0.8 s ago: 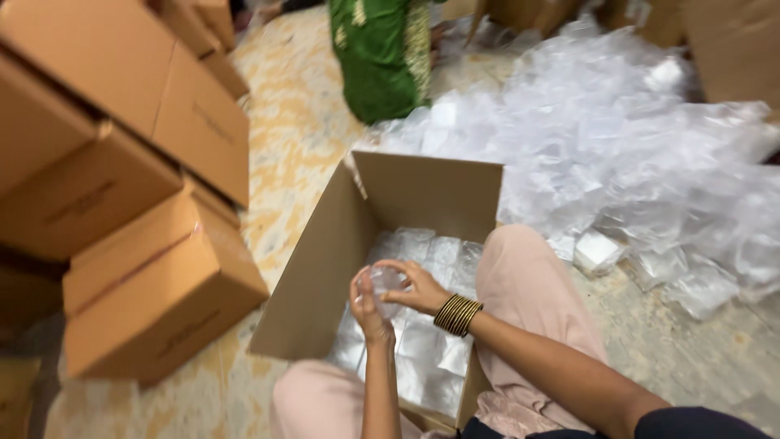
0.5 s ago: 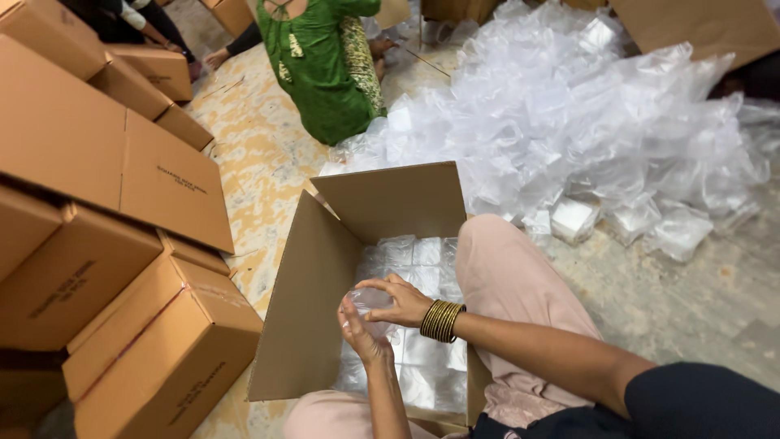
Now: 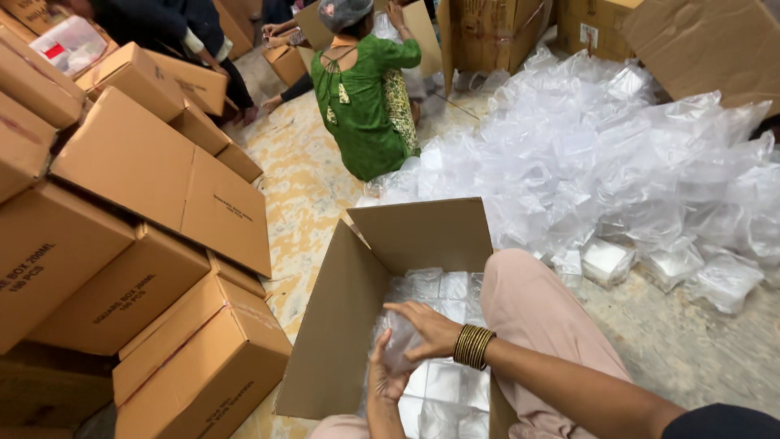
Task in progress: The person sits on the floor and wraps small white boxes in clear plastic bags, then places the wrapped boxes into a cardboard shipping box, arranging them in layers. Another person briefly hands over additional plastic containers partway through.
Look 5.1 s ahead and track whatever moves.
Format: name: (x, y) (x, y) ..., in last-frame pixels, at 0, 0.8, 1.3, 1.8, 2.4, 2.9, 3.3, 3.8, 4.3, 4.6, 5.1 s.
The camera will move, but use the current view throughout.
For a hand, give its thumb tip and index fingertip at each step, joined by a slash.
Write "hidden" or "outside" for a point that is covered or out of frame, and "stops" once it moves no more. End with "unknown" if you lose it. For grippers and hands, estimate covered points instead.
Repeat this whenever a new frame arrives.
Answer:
small box wrapped in clear plastic: (397, 341) (403, 343) (392, 343) (386, 331) (390, 324) (388, 366) (357, 403) hidden hidden hidden hidden
small box wrapped in clear plastic: hidden hidden hidden hidden hidden hidden hidden hidden hidden (569, 359) (527, 296)
left hand: (385, 331)/(397, 323) (390, 335)/(396, 325) (373, 331)/(382, 326) (374, 318)/(377, 315) (369, 319)/(378, 315) (314, 352)/(322, 345) (309, 361)/(314, 358) (364, 333)/(366, 332) (380, 342)/(382, 341) (389, 342)/(390, 339) (465, 319)/(461, 288)
right hand: (403, 354)/(388, 304) (404, 351)/(401, 318) (386, 349)/(390, 316) (383, 340)/(385, 308) (383, 332)/(389, 296) (381, 362)/(386, 343) (364, 414)/(350, 381) (549, 359)/(543, 334) (533, 384)/(529, 361) (554, 410)/(550, 386) (549, 290)/(535, 272)

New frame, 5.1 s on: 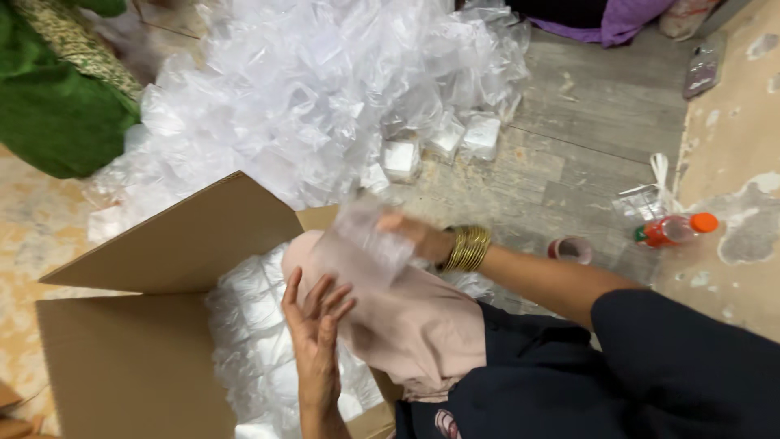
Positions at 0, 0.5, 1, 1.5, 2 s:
small box wrapped in clear plastic: (368, 241) (260, 390) (249, 404) (256, 415) (262, 426)
left hand: (323, 318)/(299, 280) (225, 409)/(226, 389) (218, 437)/(235, 390) (237, 435)/(226, 406) outside/(229, 418)
right hand: (385, 226)/(363, 210) (270, 414)/(232, 359) (251, 397)/(212, 378) (276, 421)/(227, 386) (285, 430)/(237, 404)

